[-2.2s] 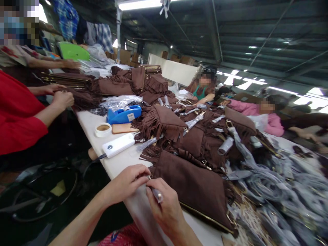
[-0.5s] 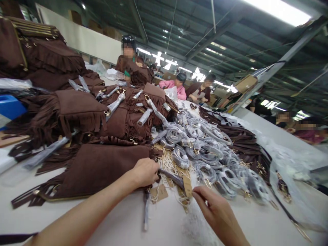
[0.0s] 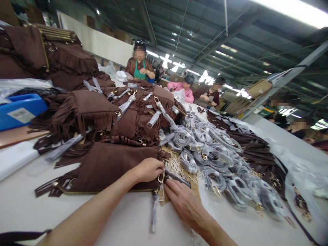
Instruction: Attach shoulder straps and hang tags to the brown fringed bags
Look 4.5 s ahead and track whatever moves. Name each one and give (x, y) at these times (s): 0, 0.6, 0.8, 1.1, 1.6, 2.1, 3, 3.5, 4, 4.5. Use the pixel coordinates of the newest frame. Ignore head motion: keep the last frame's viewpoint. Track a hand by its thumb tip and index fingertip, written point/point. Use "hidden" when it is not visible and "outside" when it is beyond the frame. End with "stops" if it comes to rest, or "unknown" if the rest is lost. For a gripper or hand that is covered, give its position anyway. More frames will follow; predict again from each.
kraft hang tag with string: (166, 195) (171, 201) (186, 193) (189, 197) (200, 210) (173, 192) (176, 201) (174, 201) stops
left hand: (162, 171)/(162, 176) (160, 170)/(162, 175) (161, 173)/(176, 174) (177, 195)/(190, 190) (171, 167)/(165, 174) (169, 161)/(166, 166) (159, 180)/(165, 184) (158, 179)/(164, 183) (157, 179)/(163, 182) (157, 180)/(159, 184)
right hand: (173, 197)/(163, 189) (176, 205)/(175, 200) (191, 195)/(192, 204) (191, 195)/(191, 206) (198, 199)/(194, 192) (176, 168)/(177, 174) (173, 184)/(172, 192) (170, 181)/(169, 188) (166, 180)/(166, 188) (165, 182)/(165, 190)

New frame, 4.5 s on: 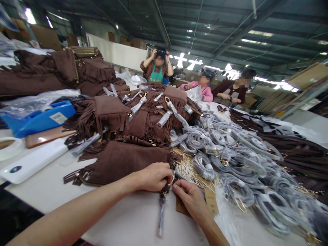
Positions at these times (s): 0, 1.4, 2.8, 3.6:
kraft hang tag with string: (182, 206) (176, 197) (176, 192) (180, 195)
left hand: (165, 182)/(168, 186) (167, 167)/(170, 170) (171, 177)/(168, 177) (168, 178)/(178, 174)
right hand: (173, 185)/(174, 193) (173, 174)/(172, 181) (178, 189)/(176, 193) (184, 186)/(183, 195)

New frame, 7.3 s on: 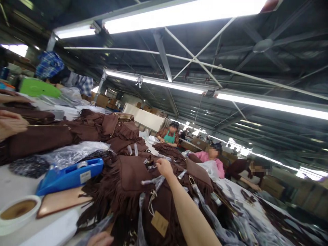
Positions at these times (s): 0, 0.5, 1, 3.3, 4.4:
brown fringed bag: (199, 178) (198, 172) (182, 222) outside outside
right hand: (159, 161)/(161, 159) (199, 173)/(200, 173) (251, 241)/(231, 227) unknown

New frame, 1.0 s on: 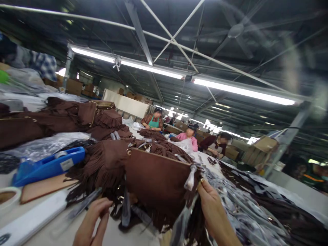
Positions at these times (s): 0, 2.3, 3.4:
brown fringed bag: (156, 182) (124, 244) (116, 241)
left hand: (108, 216)/(110, 208) outside outside
right hand: (192, 179)/(185, 175) outside outside

